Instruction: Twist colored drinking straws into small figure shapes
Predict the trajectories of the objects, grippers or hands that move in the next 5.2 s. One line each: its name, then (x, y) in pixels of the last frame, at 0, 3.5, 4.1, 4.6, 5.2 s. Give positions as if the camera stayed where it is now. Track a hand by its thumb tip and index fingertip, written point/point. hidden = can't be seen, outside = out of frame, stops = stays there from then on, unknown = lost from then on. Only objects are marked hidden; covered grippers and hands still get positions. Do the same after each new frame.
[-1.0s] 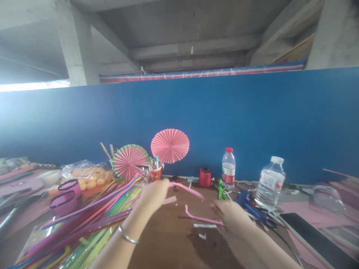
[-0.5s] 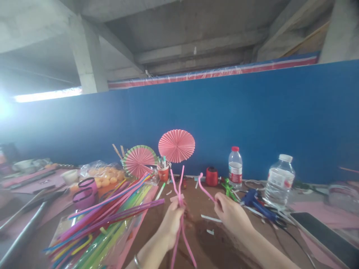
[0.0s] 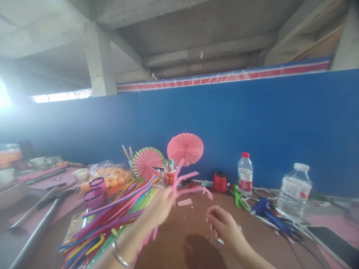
clear bag of green and pink pipe cleaners: (126, 228) (121, 238) (123, 229) (157, 233) (167, 217)
bundle of multicolored pipe cleaners: (115, 211) (129, 210) (121, 210) (140, 225) (127, 225)
left hand: (175, 192)/(176, 200) (132, 227)/(139, 195) (132, 205)/(132, 192) (158, 204)/(155, 193) (144, 210)/(143, 196)
right hand: (210, 216)/(208, 219) (210, 238)/(207, 242) (211, 239)/(207, 242) outside (194, 257)/(179, 228)

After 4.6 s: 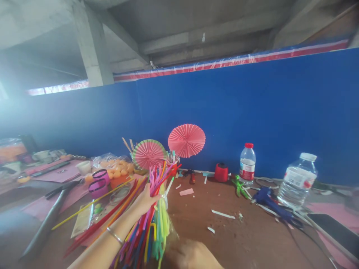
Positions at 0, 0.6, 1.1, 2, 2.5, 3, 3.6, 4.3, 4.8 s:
clear bag of green and pink pipe cleaners: (160, 220) (169, 205) (174, 200) (175, 198) (176, 199) stops
bundle of multicolored pipe cleaners: (143, 213) (130, 214) (126, 210) stops
left hand: (161, 194)/(157, 184) (147, 199)/(145, 186) (164, 215)/(162, 201) (169, 195)/(162, 191) (169, 196)/(163, 189) (174, 199)/(166, 191) (172, 197)/(167, 192) (176, 199)/(167, 192) (176, 199)/(168, 192)
right hand: (174, 261)/(167, 259) (195, 241)/(181, 216) (194, 223)/(193, 205) (198, 224)/(198, 226) (208, 217)/(204, 224) (202, 216)/(196, 217) (202, 221)/(196, 209) (198, 220)/(191, 211) (201, 219)/(193, 218)

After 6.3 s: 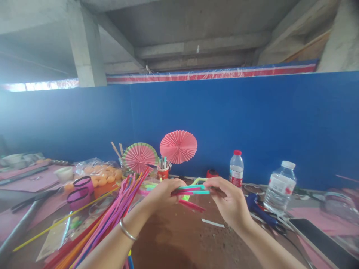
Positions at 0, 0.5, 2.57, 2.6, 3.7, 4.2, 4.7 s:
clear bag of green and pink pipe cleaners: (165, 192) (165, 196) (164, 204) stops
bunch of teal pipe cleaners: (194, 191) (213, 200) (254, 187) (248, 188) (223, 224) (223, 224) (223, 190)
left hand: (179, 195)/(188, 193) (185, 198)/(188, 205) (196, 228)/(192, 230) (196, 228)/(192, 230) (194, 229)/(195, 230) (192, 227)/(192, 231) (189, 228)/(192, 228)
right hand: (210, 187)/(205, 188) (239, 196)/(237, 189) (285, 203)/(286, 207) (285, 203)/(286, 207) (223, 261)/(216, 244) (263, 244)/(261, 249) (256, 213)/(255, 215)

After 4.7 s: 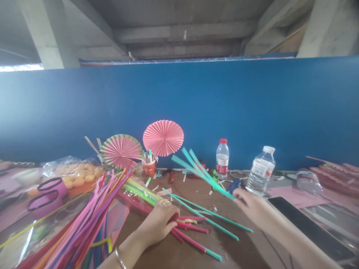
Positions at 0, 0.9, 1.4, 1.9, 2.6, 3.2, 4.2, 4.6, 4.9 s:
clear bag of green and pink pipe cleaners: (147, 200) (146, 200) (145, 201) (143, 199) (148, 201) (151, 198) (154, 199) (156, 202) (155, 205)
bunch of teal pipe cleaners: (209, 179) (214, 213) (214, 213) (206, 210) (218, 215) stops
left hand: (175, 221)/(178, 220) (182, 229)/(183, 227) (171, 225)/(173, 232) (138, 217)/(164, 192) (146, 216)/(172, 194) (151, 218)/(172, 193) (154, 218)/(174, 195) (172, 228)/(190, 209) (175, 223)/(187, 222)
right hand: (239, 198)/(238, 200) (230, 257)/(226, 260) unknown

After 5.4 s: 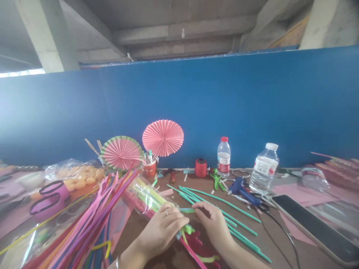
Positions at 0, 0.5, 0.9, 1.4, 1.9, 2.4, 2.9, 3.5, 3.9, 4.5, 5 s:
clear bag of green and pink pipe cleaners: (154, 207) (153, 206) (153, 206) (153, 204) (154, 206) (157, 209) (156, 208) (161, 209) (162, 207) (164, 205) (163, 203)
left hand: (178, 224)/(189, 221) (179, 223)/(188, 219) (173, 220)/(180, 222) (172, 219)/(178, 219) (170, 208)/(175, 209) (173, 228)/(183, 208) (170, 238)/(175, 200) (177, 243)/(176, 195) (172, 228)/(173, 201) (172, 213)/(170, 198) (168, 215)/(177, 204)
right hand: (197, 210)/(193, 209) (199, 216)/(195, 218) (201, 212)/(197, 213) (195, 225)/(188, 222) (190, 239)/(181, 227) (193, 224)/(191, 221) (188, 238)/(189, 241) (203, 234)/(196, 231) (200, 231)/(193, 218) (196, 228)/(191, 220) (191, 230)/(187, 213)

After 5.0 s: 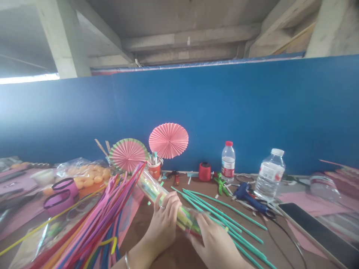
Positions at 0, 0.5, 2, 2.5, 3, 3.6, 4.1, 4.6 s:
clear bag of green and pink pipe cleaners: (168, 203) (165, 200) hidden hidden (87, 220) stops
bunch of teal pipe cleaners: (224, 220) (224, 220) (224, 220) (224, 220) (224, 220) (213, 207) (216, 204) (218, 207)
left hand: (173, 216)/(182, 205) (178, 211)/(175, 197) unknown
right hand: (196, 232)/(191, 215) (199, 227)/(201, 234) (200, 233)/(192, 225) (200, 232)/(192, 228) (200, 228)/(194, 227) (217, 211)/(215, 209) (220, 207)/(217, 206) (209, 199)/(207, 201)

